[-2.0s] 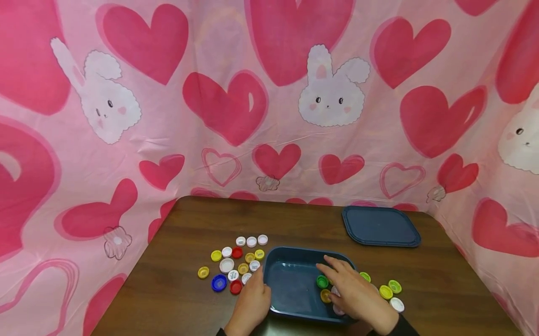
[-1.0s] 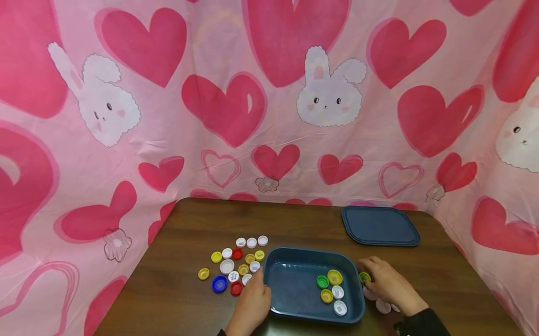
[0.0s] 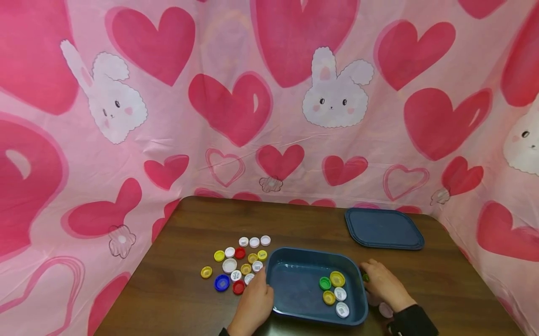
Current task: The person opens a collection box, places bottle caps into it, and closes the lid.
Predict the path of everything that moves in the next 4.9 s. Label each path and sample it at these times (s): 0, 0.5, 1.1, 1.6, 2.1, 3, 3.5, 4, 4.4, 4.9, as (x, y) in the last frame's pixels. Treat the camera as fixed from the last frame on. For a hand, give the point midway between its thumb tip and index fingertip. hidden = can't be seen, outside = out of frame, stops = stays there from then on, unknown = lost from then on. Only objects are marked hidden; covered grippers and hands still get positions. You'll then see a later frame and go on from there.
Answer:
light green bottle cap: (365, 277) (369, 267) (335, 291) (329, 305) (327, 314) stops
large white bottle cap: (372, 300) (372, 300) (372, 300) (372, 300) (372, 300) (372, 300) (369, 296) (370, 296) (373, 282) (349, 268)
right hand: (359, 280) (361, 274) (327, 300) (322, 316) (320, 305) (365, 280) (362, 298) (365, 301) (365, 288) (343, 273)

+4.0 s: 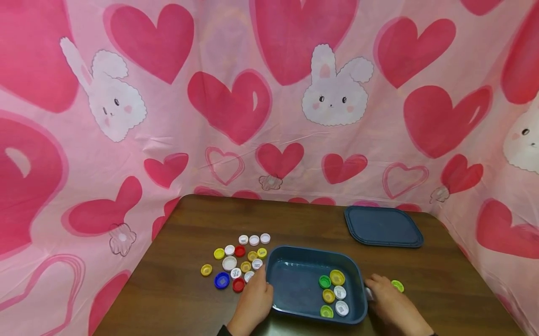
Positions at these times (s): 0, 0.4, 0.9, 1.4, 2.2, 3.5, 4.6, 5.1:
large white bottle cap: (369, 294) (372, 280) (348, 266) (319, 268) (311, 270) stops
right hand: (364, 299) (365, 286) (342, 271) (313, 273) (303, 268) (391, 279) (390, 288) (391, 288)

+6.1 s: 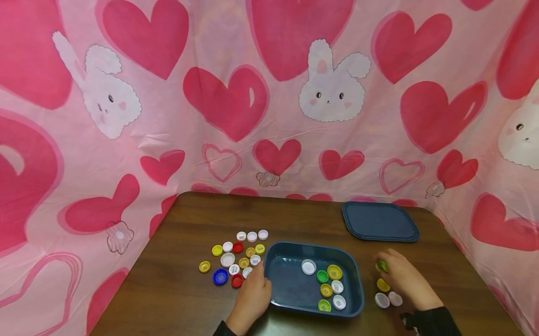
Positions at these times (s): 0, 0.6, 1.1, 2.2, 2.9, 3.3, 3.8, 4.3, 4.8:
light green bottle cap: (382, 266) (354, 260) (334, 262) (307, 278) stops
right hand: (376, 270) (348, 266) (328, 268) (306, 285) (326, 262) (358, 262) (372, 277) (371, 283) (372, 285)

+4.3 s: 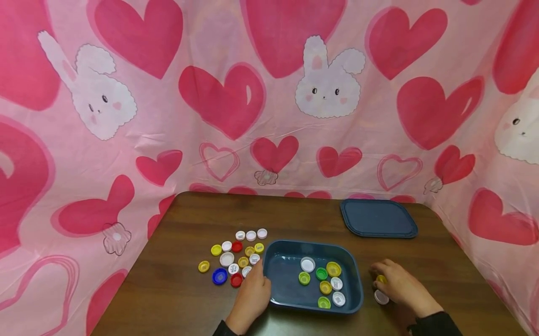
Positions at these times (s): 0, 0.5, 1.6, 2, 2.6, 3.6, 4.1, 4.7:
yellow bottle cap: (381, 279) (380, 279) (371, 263) (352, 257) (317, 266) (310, 291) stops
right hand: (370, 280) (371, 282) (364, 271) (346, 265) (311, 274) (300, 290) (308, 274) (358, 270)

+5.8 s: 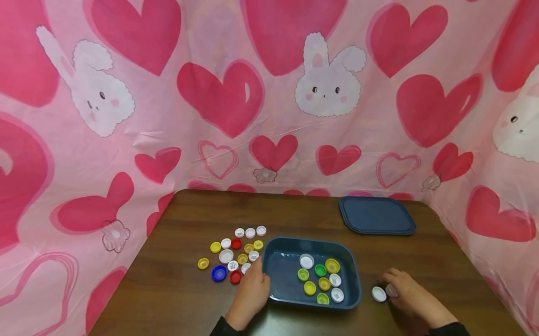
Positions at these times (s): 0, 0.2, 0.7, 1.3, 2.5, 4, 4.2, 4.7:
white bottle cap: (392, 290) (392, 289) (387, 274) (344, 252) (305, 258) (306, 263) stops
right hand: (384, 294) (386, 293) (382, 280) (340, 260) (303, 267) (313, 253) (326, 251) (355, 262)

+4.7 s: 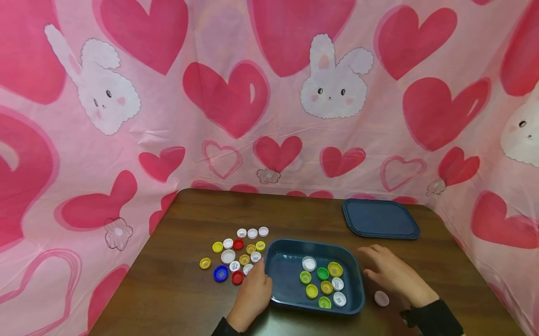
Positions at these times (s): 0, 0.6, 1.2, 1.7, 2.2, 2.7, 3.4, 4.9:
white bottle cap: (382, 299) (380, 295) (379, 292) (373, 269) (341, 257) (314, 256) (304, 264) (307, 270)
right hand: (359, 265) (368, 290) (375, 298) (367, 277) (334, 266) (309, 267) (300, 275) (321, 260)

